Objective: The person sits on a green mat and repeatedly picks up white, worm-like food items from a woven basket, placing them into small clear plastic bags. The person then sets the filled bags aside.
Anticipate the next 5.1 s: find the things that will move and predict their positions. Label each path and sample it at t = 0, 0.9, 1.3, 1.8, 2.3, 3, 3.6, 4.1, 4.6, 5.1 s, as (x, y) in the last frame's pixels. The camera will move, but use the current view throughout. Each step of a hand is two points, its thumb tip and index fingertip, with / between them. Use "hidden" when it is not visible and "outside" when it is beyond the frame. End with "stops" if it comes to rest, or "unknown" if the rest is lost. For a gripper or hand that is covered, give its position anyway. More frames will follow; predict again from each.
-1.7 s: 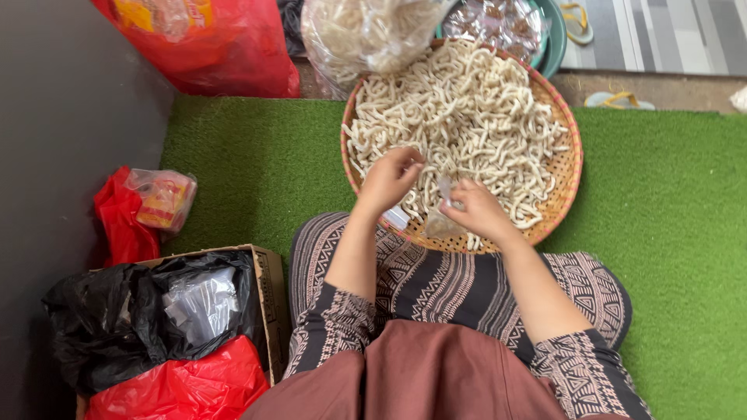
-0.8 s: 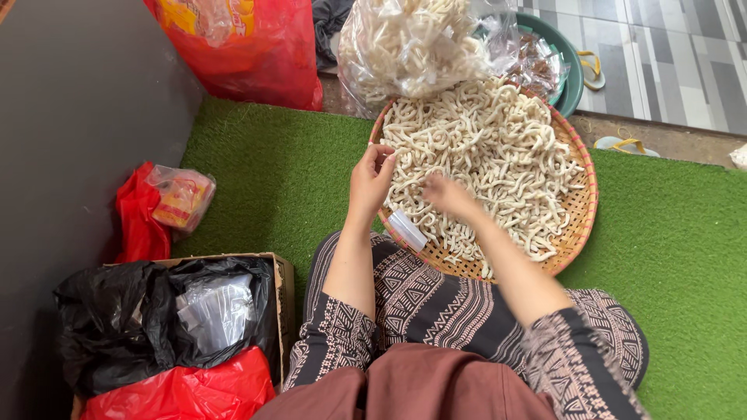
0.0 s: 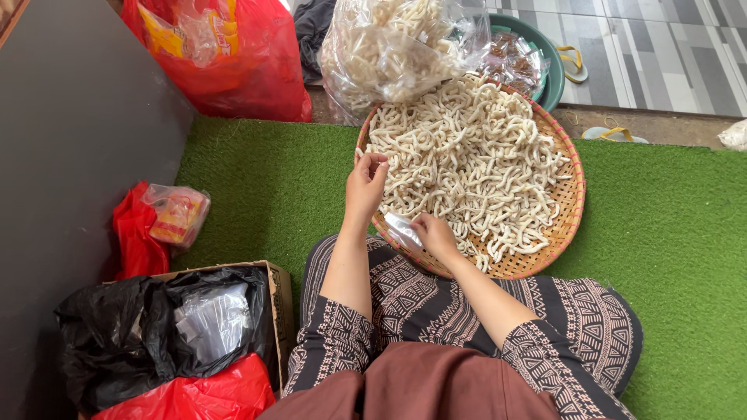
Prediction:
small clear plastic bag: (403, 230) (429, 203) (426, 213) (371, 184) (367, 205) stops
small clear plastic bag: (403, 230) (429, 201) (438, 201) (531, 159) (541, 195) (456, 205) (464, 218) (458, 218) (517, 207) (526, 194)
left hand: (386, 164)/(385, 162) (425, 206)/(430, 187) (407, 194)/(420, 189) (388, 199)/(389, 202) (417, 209)/(412, 175) (441, 202)/(445, 207) (457, 219)/(456, 215) (467, 219)/(457, 212) (467, 242)/(458, 243) (465, 223)/(462, 227)
right hand: (413, 227)/(416, 227) (435, 193)/(436, 197) (461, 187)/(461, 191) (628, 155)/(623, 160) (555, 178)/(551, 181) (447, 235)/(447, 220) (460, 222)/(457, 205) (468, 210)/(467, 216) (581, 180)/(578, 185) (598, 184)/(592, 190)

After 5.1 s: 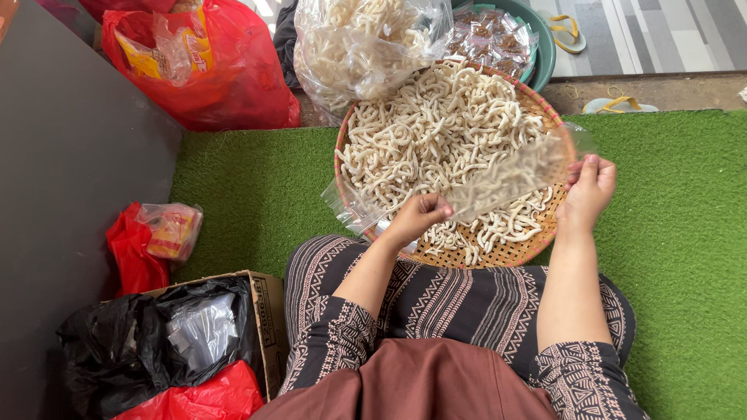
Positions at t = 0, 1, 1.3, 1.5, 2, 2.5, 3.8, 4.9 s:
small clear plastic bag: (514, 175) (449, 225) (447, 201) (453, 179) (436, 200) (433, 197) (417, 190) (408, 191)
white worm-like snack pieces: hidden hidden hidden hidden hidden hidden (487, 186) (454, 188)
left hand: (451, 211)/(449, 215) (446, 199)/(444, 207) (445, 197)/(445, 205) (457, 217)/(446, 205) (428, 199)/(422, 187) (424, 203)/(426, 194) (407, 193)/(410, 179) (403, 194)/(407, 183)
right hand: (592, 157)/(586, 163) (449, 208)/(443, 214) (454, 199)/(459, 199) (456, 192)/(461, 189) (435, 214)/(438, 189) (448, 207)/(450, 185) (485, 190)/(482, 185) (450, 187)/(452, 185)

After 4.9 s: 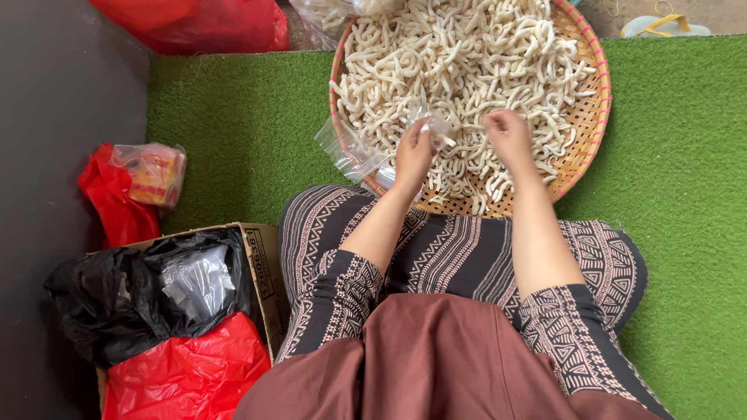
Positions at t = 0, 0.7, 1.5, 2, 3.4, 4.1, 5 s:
white worm-like snack pieces: (484, 125) (512, 113) hidden hidden hidden hidden hidden
white worm-like snack pieces: hidden hidden hidden hidden (486, 117) (442, 125) hidden
right hand: (481, 124)/(483, 120) (506, 115)/(510, 103) (447, 141)/(444, 129) (444, 141)/(443, 136) (493, 117)/(495, 109) (449, 132)/(451, 131) (444, 147)/(440, 137)

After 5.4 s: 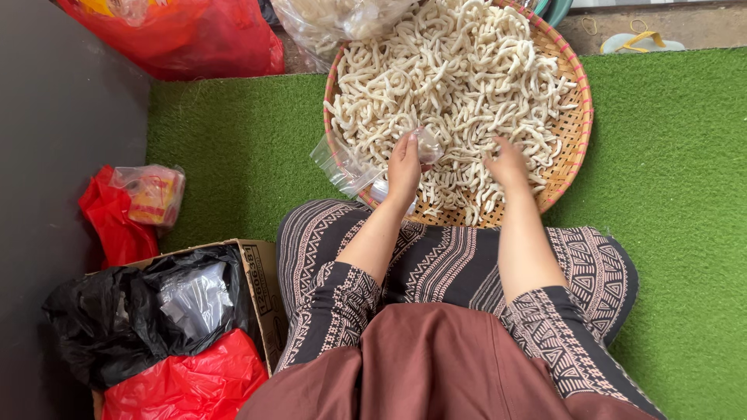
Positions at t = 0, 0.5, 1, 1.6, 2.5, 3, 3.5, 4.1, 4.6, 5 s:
white worm-like snack pieces: hidden (497, 135) (446, 136) hidden hidden hidden hidden hidden hidden hidden
white worm-like snack pieces: hidden hidden hidden hidden (493, 151) (454, 143) (460, 143) (437, 153) hidden hidden
right hand: (482, 160)/(495, 139) (493, 143)/(489, 140) (463, 133)/(466, 130) (430, 156)/(427, 158) (484, 155)/(486, 147) (444, 141)/(444, 132) (444, 142)/(441, 131) (434, 157)/(434, 148) (494, 182)/(523, 153) (496, 180)/(499, 164)

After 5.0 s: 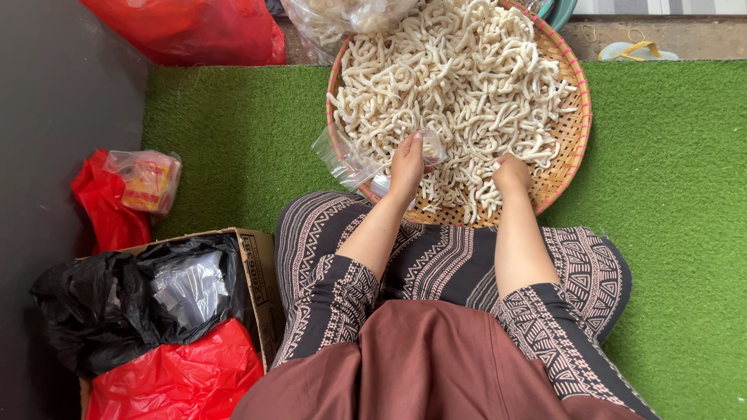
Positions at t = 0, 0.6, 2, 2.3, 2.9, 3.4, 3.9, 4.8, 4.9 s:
small clear plastic bag: (432, 147) (437, 140) (443, 161) (446, 162) (457, 168) (504, 158) (479, 162) (478, 142) (480, 143)
white worm-like snack pieces: (496, 166) (521, 130) (453, 162) (449, 166) hidden hidden hidden hidden hidden
left hand: (417, 136)/(427, 131) (420, 130)/(432, 122) (434, 147)/(447, 142) (436, 149)/(447, 143) (434, 148)/(440, 137) (451, 161)/(450, 144) (469, 185)/(468, 168) (449, 148)/(458, 154) (448, 150)/(458, 156)
right hand: (497, 176)/(500, 161) (516, 134)/(522, 123) (453, 166)/(452, 153) (446, 171)/(448, 155) (466, 160)/(466, 165) (518, 134)/(509, 126) (486, 156)/(485, 148) (507, 141)/(505, 142) (513, 135)/(508, 135)

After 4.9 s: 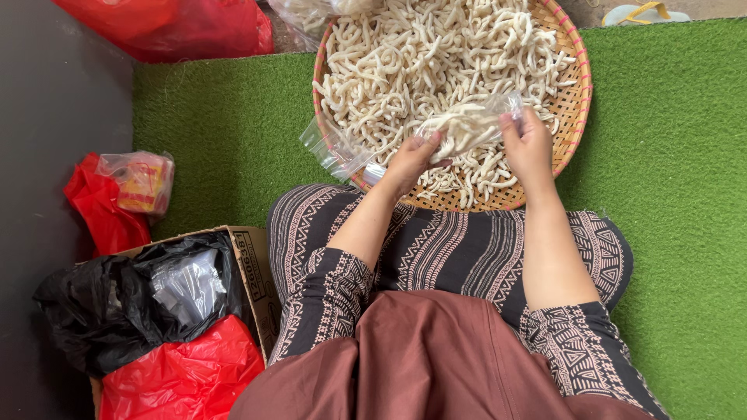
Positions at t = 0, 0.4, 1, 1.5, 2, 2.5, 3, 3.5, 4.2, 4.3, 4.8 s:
small clear plastic bag: (469, 125) (471, 154) (445, 111) (432, 106) (432, 106) (434, 104) (428, 102) (420, 99) (420, 100) (422, 101) (479, 133)
white worm-like snack pieces: hidden hidden hidden hidden hidden (507, 130) hidden hidden hidden (469, 133) (529, 103)
left hand: (436, 134)/(448, 140) (464, 168)/(452, 127) (450, 137)/(445, 119) (429, 120)/(433, 103) (432, 123)/(432, 102) (432, 125)/(433, 103) (431, 126)/(429, 102) (425, 122)/(422, 100) (426, 124)/(422, 100) (428, 126)/(423, 101) (462, 171)/(465, 135)
right hand: (502, 115)/(497, 115) (473, 149)/(470, 138) (507, 121)/(515, 107) (490, 150)/(494, 138) (499, 174)/(501, 161) (500, 136)/(503, 129) (451, 156)/(454, 150) (432, 183)/(438, 170) (446, 158)/(444, 145) (460, 139)/(457, 135) (510, 102)/(519, 92)

